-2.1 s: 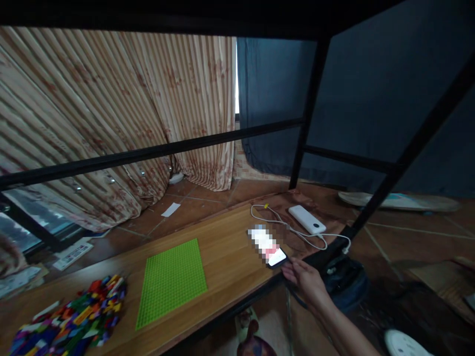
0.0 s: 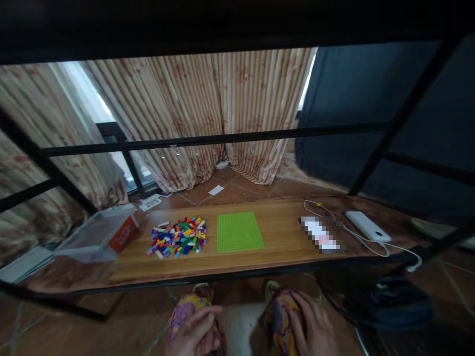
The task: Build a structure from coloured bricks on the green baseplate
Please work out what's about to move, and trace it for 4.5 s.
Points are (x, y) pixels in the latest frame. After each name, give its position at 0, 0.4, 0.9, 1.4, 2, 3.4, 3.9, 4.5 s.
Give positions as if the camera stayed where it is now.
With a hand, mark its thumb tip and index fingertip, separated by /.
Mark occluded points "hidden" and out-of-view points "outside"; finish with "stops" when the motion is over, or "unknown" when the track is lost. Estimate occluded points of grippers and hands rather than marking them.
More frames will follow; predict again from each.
long yellow brick: hidden hidden (186, 232) (185, 232) (198, 222) (240, 222) (244, 225) (234, 225)
long dark green brick: hidden hidden hidden hidden (182, 227) (214, 227) (212, 229) (210, 232)
right hand: (289, 312)/(289, 296) (248, 264)/(245, 259) (203, 229)/(200, 227) (192, 232)/(186, 230) (201, 225)/(200, 225) (244, 225)/(238, 223) (247, 229)/(241, 227) (237, 228)/(231, 226)

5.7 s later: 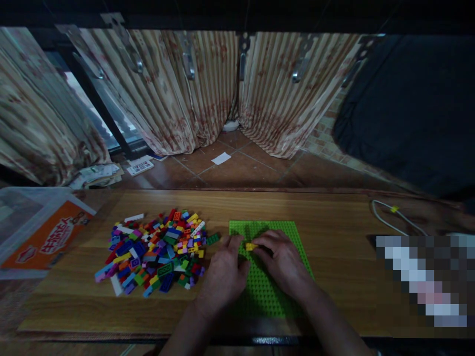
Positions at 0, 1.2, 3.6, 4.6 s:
left hand: (242, 261)/(245, 242) (238, 268)/(247, 260) (235, 261)/(244, 240) (238, 255)/(246, 245)
right hand: (255, 249)/(250, 248) (256, 249)/(250, 252) (259, 248)/(255, 237) (249, 251)/(248, 248)

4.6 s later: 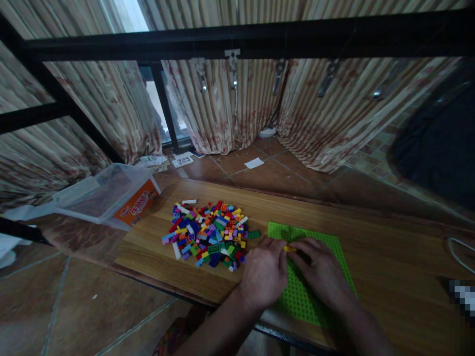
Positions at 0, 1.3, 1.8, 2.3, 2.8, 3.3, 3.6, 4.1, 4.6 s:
small green brick: hidden hidden (269, 228) (269, 230) (259, 241) (250, 238) (247, 238) hidden hidden
small red brick: hidden hidden hidden (280, 234) (269, 237) (262, 237) (258, 237) (252, 238) (251, 238)
left hand: (283, 251)/(290, 245) (280, 248)/(286, 237) (278, 235)/(272, 224) (270, 235)/(273, 222) (277, 240)/(277, 240) (261, 237)/(265, 238) (252, 239)/(258, 239) (251, 242)/(257, 239) (247, 242)/(255, 235)
right hand: (290, 252)/(287, 249) (264, 250)/(256, 244) (277, 239)/(277, 234) (286, 237)/(284, 231) (275, 244)/(275, 238) (263, 250)/(262, 244) (249, 260)/(239, 258) (257, 256)/(251, 257) (255, 254)/(248, 257)

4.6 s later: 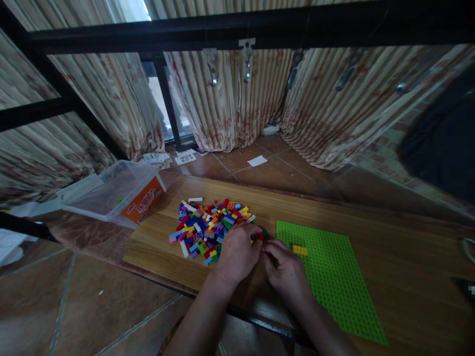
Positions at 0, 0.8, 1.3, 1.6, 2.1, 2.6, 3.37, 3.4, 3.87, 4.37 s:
small purple brick: hidden hidden (237, 222) (277, 241) (317, 246) (309, 250) hidden hidden hidden (315, 250)
left hand: (256, 241)/(264, 234) (218, 229)/(220, 222) (243, 227)/(243, 221) (282, 247)/(285, 241) (287, 250)/(294, 238) (288, 254)/(298, 242) (294, 266)/(306, 249) (295, 265)/(305, 250) (297, 266)/(305, 250) (281, 242)/(291, 228)
right hand: (265, 253)/(257, 256) (264, 253)/(257, 256) (269, 249)/(263, 246) (280, 249)/(278, 235) (319, 251)/(312, 246) (313, 253)/(307, 247) (313, 253)/(305, 246) (313, 253)/(305, 246) (314, 254)/(305, 247) (332, 244)/(322, 240)

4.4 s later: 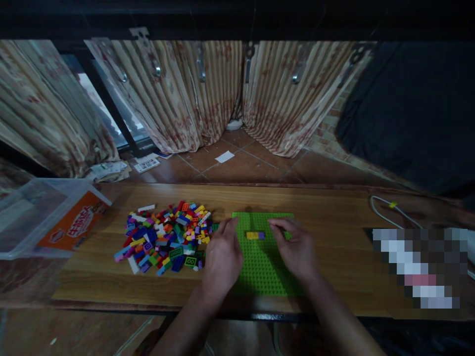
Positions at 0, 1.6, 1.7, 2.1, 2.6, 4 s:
small green brick: (209, 252) (209, 252) (209, 252) (207, 254) hidden (268, 235)
left hand: (231, 236)/(240, 219) (263, 264)/(281, 251) (263, 264)/(280, 251) (260, 262)/(277, 248) (241, 243)/(251, 232) (249, 253)/(261, 230)
right hand: (273, 226)/(267, 224) (216, 257)/(207, 251) (215, 258)/(207, 252) (213, 257)/(209, 254) (244, 233)/(239, 225) (273, 237)/(268, 234)

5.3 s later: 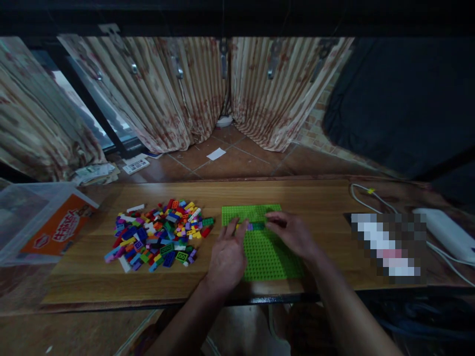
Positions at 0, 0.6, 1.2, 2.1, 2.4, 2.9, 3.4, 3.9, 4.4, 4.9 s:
blue and yellow brick stack: hidden hidden hidden hidden hidden (174, 224) (224, 231) (224, 231) (223, 233) (217, 233)
left hand: (234, 244)/(247, 221) (232, 233)/(239, 218) (236, 240)/(241, 219) (178, 216)/(174, 204) (172, 225)/(166, 206) (183, 221)/(181, 202) (222, 229)/(226, 219) (228, 229)/(230, 235) (227, 227)/(228, 235) (222, 225)/(223, 228)
right hand: (267, 223)/(263, 218) (260, 224)/(256, 222) (258, 226)/(258, 222) (253, 224)/(253, 223) (252, 224)/(252, 223) (244, 224)/(242, 224) (226, 238)/(225, 222) (224, 239)/(225, 226) (224, 238)/(223, 229) (226, 233)/(226, 222)

